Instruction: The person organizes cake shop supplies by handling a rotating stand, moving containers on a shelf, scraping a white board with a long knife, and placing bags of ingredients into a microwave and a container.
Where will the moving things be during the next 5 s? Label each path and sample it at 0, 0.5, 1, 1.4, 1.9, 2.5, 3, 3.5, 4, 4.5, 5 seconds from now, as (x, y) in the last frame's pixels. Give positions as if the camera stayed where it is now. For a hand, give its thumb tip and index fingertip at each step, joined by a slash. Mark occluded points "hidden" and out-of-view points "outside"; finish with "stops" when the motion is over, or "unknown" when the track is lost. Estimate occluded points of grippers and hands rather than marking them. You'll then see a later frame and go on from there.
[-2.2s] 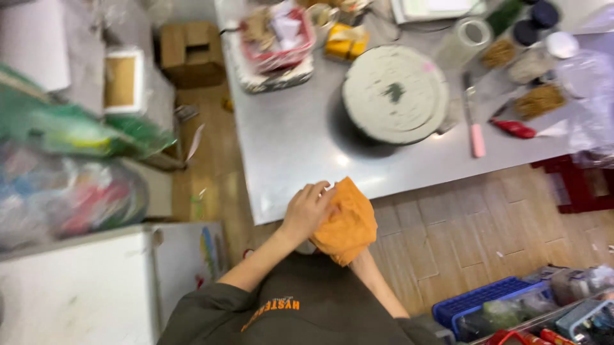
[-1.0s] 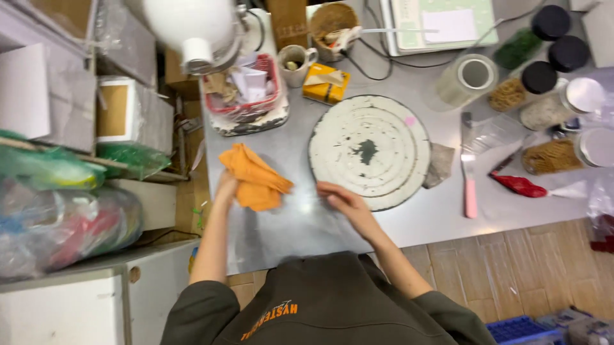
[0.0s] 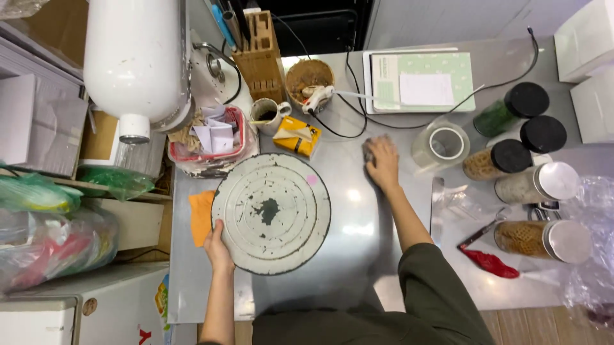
chipped white cake turntable: (271, 213) (284, 209) (275, 214) stops
grey rag: (374, 149) (353, 208) (286, 269) (271, 300) (234, 312) (453, 321) (398, 247) (401, 220) (431, 224) stops
left hand: (217, 221)/(222, 217) (235, 206)/(236, 205) (145, 276)/(155, 266) (161, 282)/(171, 269) (240, 260)/(243, 245) (340, 235)/(345, 229) (418, 248)/(417, 230) (399, 236)/(409, 219) (405, 251)/(394, 226) outside outside
right hand: (367, 165)/(367, 148) (347, 221)/(344, 208) (274, 284)/(272, 270) (276, 318)/(266, 308) (248, 325)/(233, 313) (461, 342)/(463, 318) (463, 220)/(488, 193) (546, 291)/(567, 279) outside outside outside

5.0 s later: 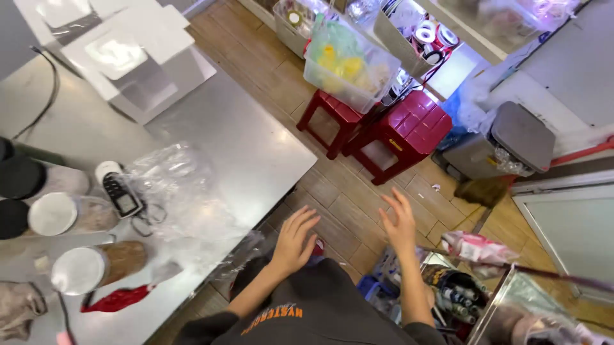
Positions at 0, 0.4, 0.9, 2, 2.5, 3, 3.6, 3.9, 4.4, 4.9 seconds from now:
clear plastic box with red handles and bagged ingredients: (349, 65) (349, 65) (350, 72) (354, 88) (291, 127) (237, 295) outside (117, 312) (86, 315) (55, 338)
left hand: (314, 235)/(317, 216) (337, 126)/(336, 119) (342, 88)/(333, 95) (353, 113)/(330, 108) (331, 194)/(293, 202) outside outside outside outside outside
right hand: (381, 207)/(385, 194) (403, 124)/(406, 117) (388, 75)/(389, 78) (405, 90)/(396, 78) (387, 122)/(371, 115) (284, 237)/(271, 239) (195, 339)/(189, 331) (175, 332)/(172, 320) outside outside

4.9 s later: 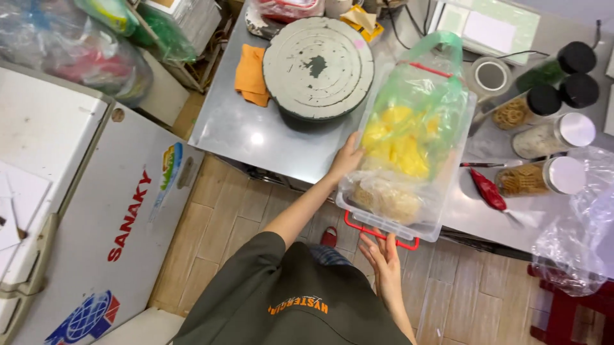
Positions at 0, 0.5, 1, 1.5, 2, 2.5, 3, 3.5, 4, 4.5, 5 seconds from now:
clear plastic box with red handles and bagged ingredients: (408, 153) (428, 166) stops
white paper with round cutout: (8, 206) (8, 206) (8, 206) (8, 206) outside outside outside (12, 219) (80, 188) (188, 112) (353, 20)
left hand: (364, 150)/(358, 133) (313, 189)/(309, 179) (205, 264)/(206, 257) (85, 298)/(92, 292) (41, 301)/(38, 306) outside outside (86, 199)/(95, 179) (158, 183)/(161, 182) (216, 114)/(217, 118) (243, 84)/(247, 78)
right hand: (373, 248)/(388, 228) (350, 264)/(344, 232) (242, 281)/(222, 259) (88, 256)/(82, 247) (32, 249)/(37, 241) outside (16, 210)/(21, 202) (114, 200)/(108, 194) (159, 198)/(154, 175) (234, 130)/(238, 117) (357, 28)/(364, 20)

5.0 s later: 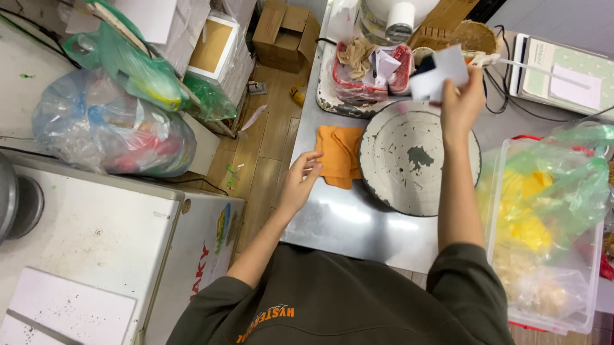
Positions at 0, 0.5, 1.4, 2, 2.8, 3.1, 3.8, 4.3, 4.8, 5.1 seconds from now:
white paper with round cutout: (439, 75) (382, 73) hidden hidden hidden hidden hidden hidden hidden hidden
red waste basket with plastic liner and scraps: (371, 69) (371, 69) (353, 95) (152, 246) (40, 323) stops
square white board: (67, 311) (67, 311) (67, 311) (67, 311) (72, 323) outside outside outside outside outside
long knife with wooden handle: (40, 326) (40, 326) (40, 326) (40, 326) (40, 326) outside outside outside outside outside
left hand: (320, 165)/(321, 153) (329, 148)/(327, 139) (319, 115)/(315, 105) (178, 305)/(177, 297) outside outside outside outside outside outside
right hand: (444, 83)/(453, 73) (401, 70)/(402, 66) (393, 112)/(392, 95) (209, 225)/(200, 216) outside/(108, 329) outside/(99, 340) outside outside outside outside

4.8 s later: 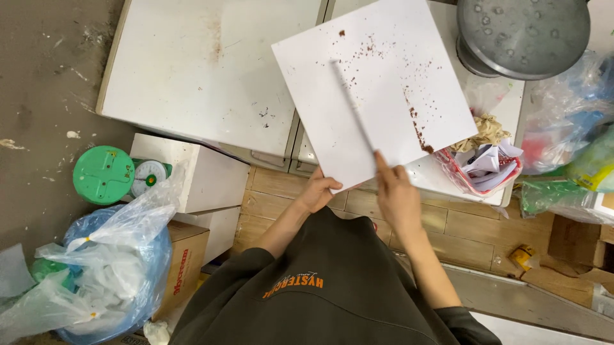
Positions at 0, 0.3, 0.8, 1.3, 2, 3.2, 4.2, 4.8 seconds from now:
square white board: (374, 88) (368, 88) (379, 91) (351, 80) (414, 81) (416, 78) (402, 73) (398, 74)
long knife with wooden handle: (357, 115) (379, 107) (347, 88) (445, 66) (490, 51) (457, 118) (442, 144) (365, 155)
left hand: (338, 184)/(345, 158) (337, 183)/(344, 156) (340, 182)/(347, 157) (323, 169)/(330, 143) (348, 160)/(355, 132) (354, 140)/(355, 112) (347, 162)/(350, 137) (349, 174)/(348, 146)
right hand: (377, 177)/(376, 153) (391, 174)/(393, 152) (365, 146)/(363, 126) (459, 124)/(461, 107) (527, 88)/(528, 79) (493, 158)/(496, 149) (436, 198)/(444, 189) (404, 211)/(407, 201)

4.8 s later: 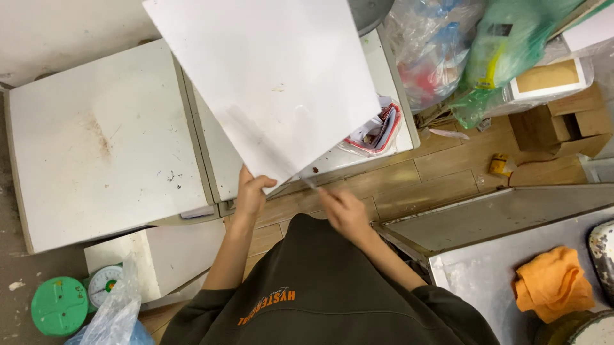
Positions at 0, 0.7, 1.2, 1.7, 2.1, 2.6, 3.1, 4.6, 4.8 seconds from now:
red waste basket with plastic liner and scraps: (375, 129) (375, 129) (375, 129) (375, 129) (375, 129) (375, 129) (375, 129) outside outside
square white board: (269, 77) (277, 86) (299, 99) (270, 96) (281, 69) (368, 10) (378, 11) (381, 16) (381, 16)
long knife with wooden handle: (278, 158) (306, 117) (301, 89) (340, 113) (351, 138) (460, 105) (450, 75) (408, 7) (408, 7)
left hand: (269, 181)/(265, 154) (278, 189)/(275, 161) (290, 208)/(291, 192) (281, 206)/(283, 190) (286, 179)/(284, 154) (333, 97)/(321, 65) (327, 80)/(314, 73) (549, 205)/(544, 198) outside
right hand: (332, 201)/(329, 190) (343, 176)/(342, 166) (331, 154)/(330, 141) (351, 172)/(354, 166) (362, 197)/(367, 187) (435, 174)/(449, 163) (450, 137)/(459, 120) outside outside

